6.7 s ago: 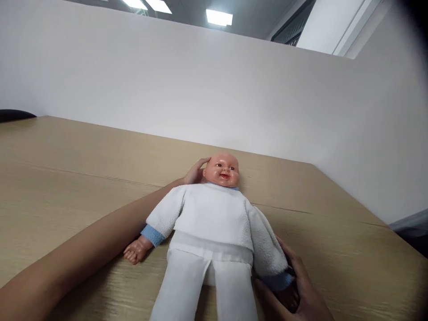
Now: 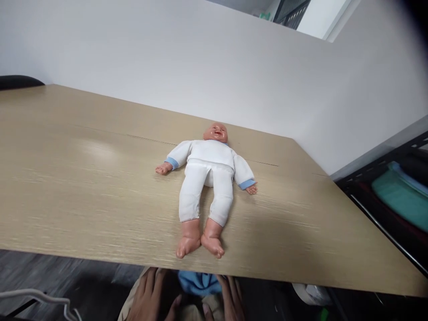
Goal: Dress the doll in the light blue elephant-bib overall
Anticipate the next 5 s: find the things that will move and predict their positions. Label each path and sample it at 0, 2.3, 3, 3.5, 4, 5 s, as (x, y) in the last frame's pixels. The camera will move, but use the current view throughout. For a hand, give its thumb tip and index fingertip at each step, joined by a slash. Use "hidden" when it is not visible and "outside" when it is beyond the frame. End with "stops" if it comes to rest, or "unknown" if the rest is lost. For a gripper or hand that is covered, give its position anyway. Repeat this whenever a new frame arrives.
light blue elephant-bib overall: (199, 283) (226, 293) (222, 176) (222, 158) (223, 151) (232, 154)
right hand: (206, 299)/(200, 268) (293, 287)/(253, 232) (259, 201)/(245, 185) (237, 170)/(226, 156) unknown

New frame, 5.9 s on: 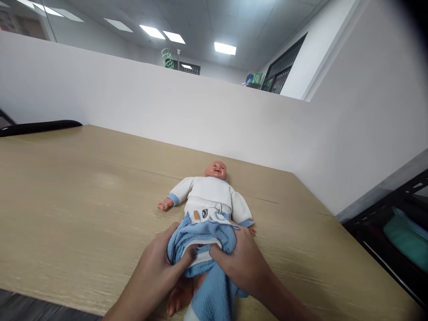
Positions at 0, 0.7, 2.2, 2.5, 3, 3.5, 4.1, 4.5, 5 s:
baby doll in white clothes: (209, 202) (209, 202) (209, 202) (209, 202) (209, 202) (209, 202) (208, 189) (210, 188) (212, 188)
light blue elephant-bib overall: (206, 250) (207, 231) (197, 267) (195, 272) (196, 263) (202, 244) (206, 224) (209, 221) (215, 227)
left hand: (196, 241)/(195, 230) (195, 218)/(194, 216) (181, 265)/(181, 251) (178, 266)/(180, 255) (181, 257)/(181, 232) (188, 238)/(192, 213) (190, 213)/(195, 206) (197, 214)/(202, 208) (194, 203)/(192, 207)
right hand: (215, 245)/(208, 236) (212, 217)/(213, 219) (203, 259)/(205, 253) (199, 263)/(200, 250) (205, 266)/(203, 251) (206, 246)/(206, 225) (210, 227)/(215, 215) (213, 224)/(215, 210) (230, 225)/(224, 213)

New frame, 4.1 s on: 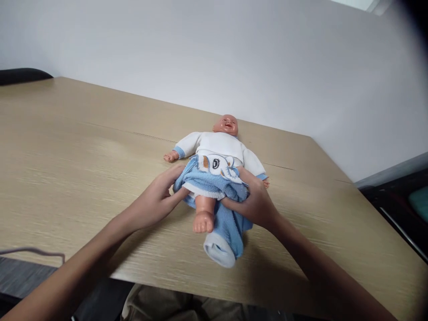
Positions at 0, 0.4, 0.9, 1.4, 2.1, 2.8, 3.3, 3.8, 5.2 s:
light blue elephant-bib overall: (217, 194) (220, 190) (227, 197) (228, 206) (229, 199) (237, 200) (237, 198) (235, 189) (236, 233)
left hand: (196, 183)/(202, 174) (207, 184)/(211, 176) (200, 170)/(198, 174) (237, 178)/(234, 171) (240, 183)/(247, 176) (244, 184)/(246, 193) (233, 196)/(238, 199) (228, 196)/(236, 198) (229, 229)/(240, 202)
right hand: (221, 196)/(227, 183) (225, 193)/(225, 177) (245, 195)/(236, 180) (252, 182)/(242, 173) (254, 179)/(241, 174) (260, 204)/(236, 205) (261, 196)/(242, 196) (268, 206)/(236, 193) unknown

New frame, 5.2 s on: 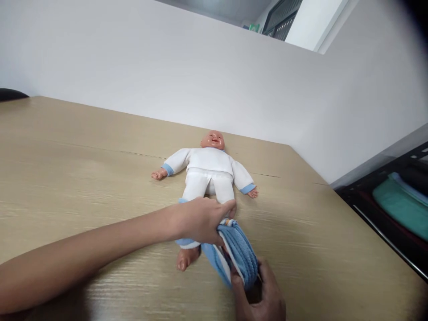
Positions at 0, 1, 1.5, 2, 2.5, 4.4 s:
light blue elephant-bib overall: (231, 248) (230, 237) (221, 220) (216, 213) (214, 209) (206, 203)
left hand: (224, 244)/(232, 214) (222, 233)/(234, 204) (228, 228)/(232, 214) (196, 203)/(197, 196) (195, 190)/(198, 189) (190, 164)/(190, 169)

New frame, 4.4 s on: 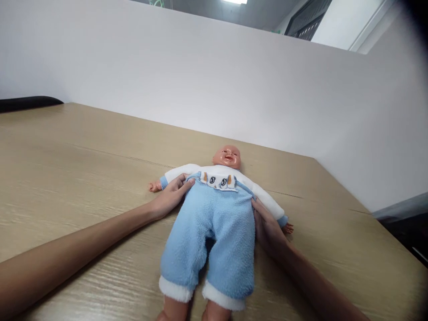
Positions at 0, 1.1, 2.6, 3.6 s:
right hand: (249, 197)/(239, 192) (253, 210)/(249, 206) unknown

